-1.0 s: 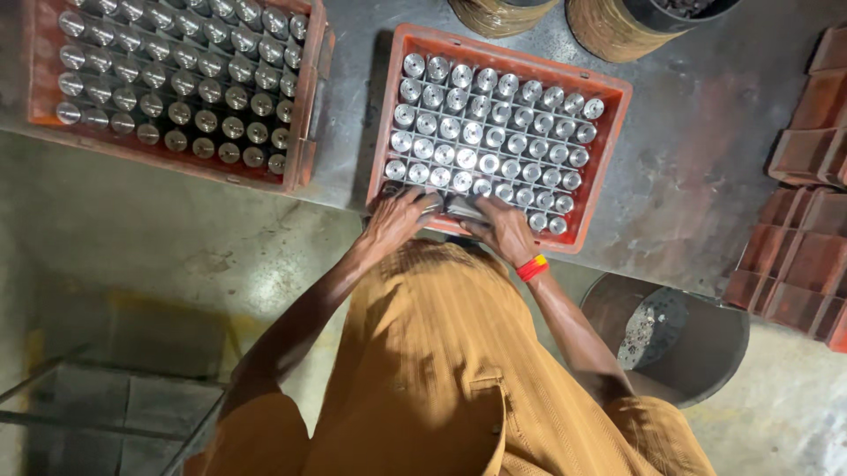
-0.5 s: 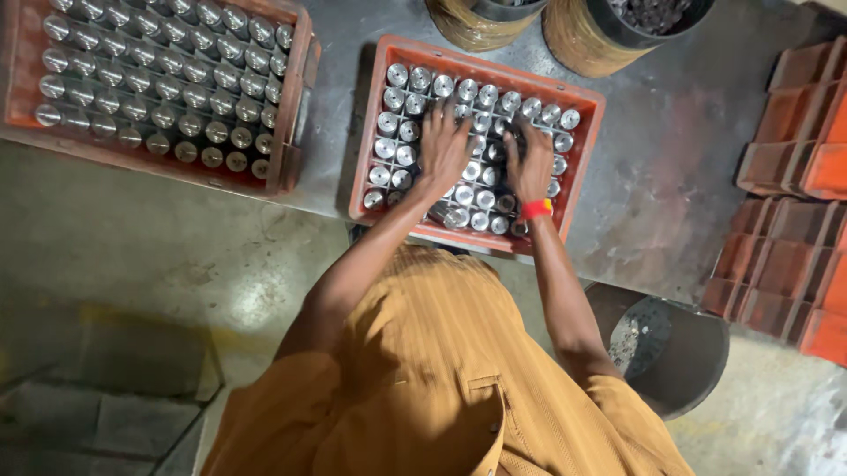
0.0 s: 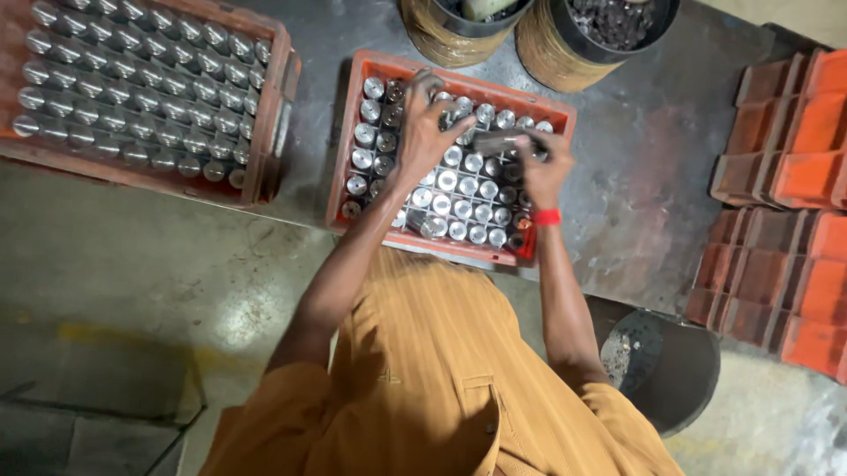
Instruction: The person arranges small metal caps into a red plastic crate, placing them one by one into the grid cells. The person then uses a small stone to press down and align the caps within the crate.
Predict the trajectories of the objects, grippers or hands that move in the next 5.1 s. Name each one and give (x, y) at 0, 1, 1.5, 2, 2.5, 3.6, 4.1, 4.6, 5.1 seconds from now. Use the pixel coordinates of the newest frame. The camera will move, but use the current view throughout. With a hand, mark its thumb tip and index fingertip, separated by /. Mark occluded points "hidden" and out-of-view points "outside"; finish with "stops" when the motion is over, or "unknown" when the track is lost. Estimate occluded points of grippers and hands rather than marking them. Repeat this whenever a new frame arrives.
left hand: (473, 118)/(458, 102) (461, 157)/(451, 143) (448, 180)/(452, 156) (455, 187)/(443, 171) (447, 195)/(446, 175) (441, 213)/(430, 201) (431, 234)/(449, 212) (434, 237)/(433, 234) (440, 243)/(440, 233)
right hand: (519, 127)/(521, 120) (488, 166)/(499, 156) (474, 191)/(483, 172) (463, 196)/(470, 186) (468, 201)/(482, 191) (484, 218)/(491, 206) (462, 237)/(470, 216) (456, 247)/(460, 238) (469, 245)/(478, 230)

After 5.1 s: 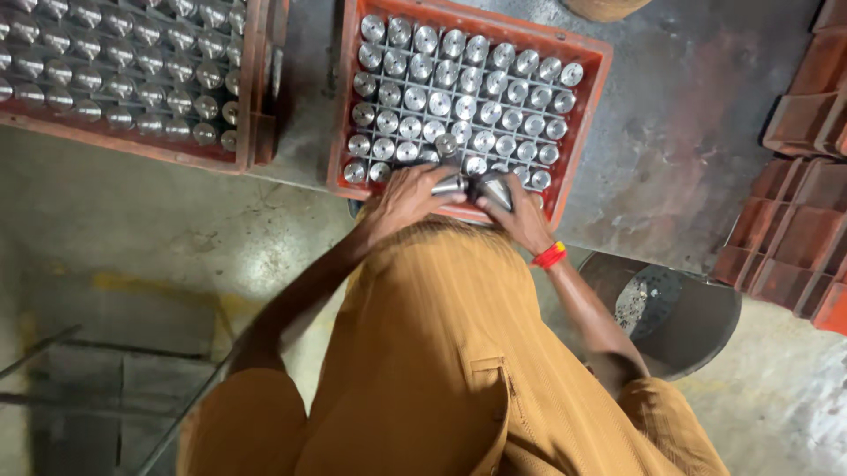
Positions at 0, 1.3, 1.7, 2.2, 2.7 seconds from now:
shiny metal cylinder: hidden hidden (529, 95) (524, 115) hidden
left hand: (454, 194)/(454, 183) (516, 62)/(507, 45) (501, 91)/(508, 66) (511, 111)/(496, 92) (502, 124)/(495, 107)
right hand: (485, 197)/(495, 181) (581, 78)/(586, 68) (527, 110)/(542, 87) (511, 119)/(521, 109) (527, 141)/(543, 121)

